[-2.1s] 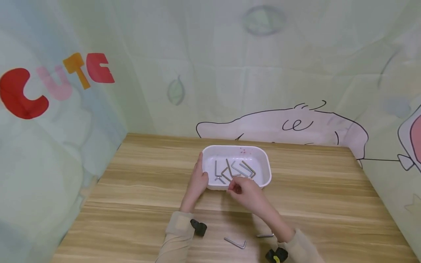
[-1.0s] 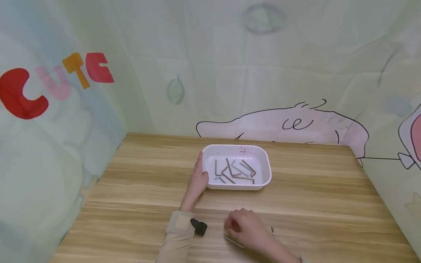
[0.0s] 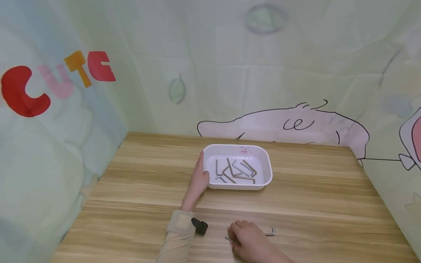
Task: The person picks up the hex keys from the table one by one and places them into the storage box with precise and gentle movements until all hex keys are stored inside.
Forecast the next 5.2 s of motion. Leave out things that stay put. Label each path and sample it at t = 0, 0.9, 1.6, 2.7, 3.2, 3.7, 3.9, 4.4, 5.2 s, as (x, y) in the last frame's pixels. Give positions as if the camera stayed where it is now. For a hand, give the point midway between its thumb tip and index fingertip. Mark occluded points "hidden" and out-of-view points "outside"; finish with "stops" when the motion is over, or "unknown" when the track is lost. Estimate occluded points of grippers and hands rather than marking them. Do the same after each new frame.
silver L-shaped hex key: (234, 242) (232, 243) (238, 230) (251, 199) (248, 184) (245, 171) (245, 168) (242, 168) (241, 172)
right hand: (226, 240) (227, 242) (233, 231) (244, 201) (242, 186) (237, 172) (237, 169) (235, 168) (234, 171)

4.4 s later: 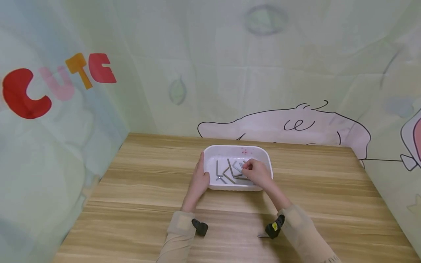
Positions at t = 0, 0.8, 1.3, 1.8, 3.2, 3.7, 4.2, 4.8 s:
right hand: (235, 169) (234, 172) (235, 170) (235, 173) (242, 192) (246, 210) (250, 225) (254, 234)

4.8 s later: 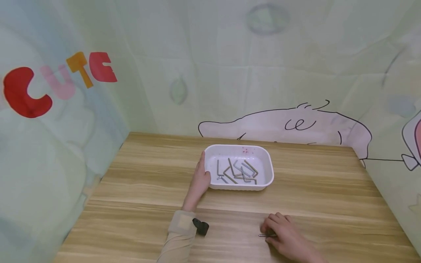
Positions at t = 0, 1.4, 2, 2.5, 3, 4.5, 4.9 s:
silver L-shaped hex key: (268, 235) (267, 233) (267, 230) (269, 220) (264, 209) (251, 178) (248, 172)
right hand: (255, 234) (257, 231) (258, 228) (259, 218) (256, 208) (241, 178) (239, 173)

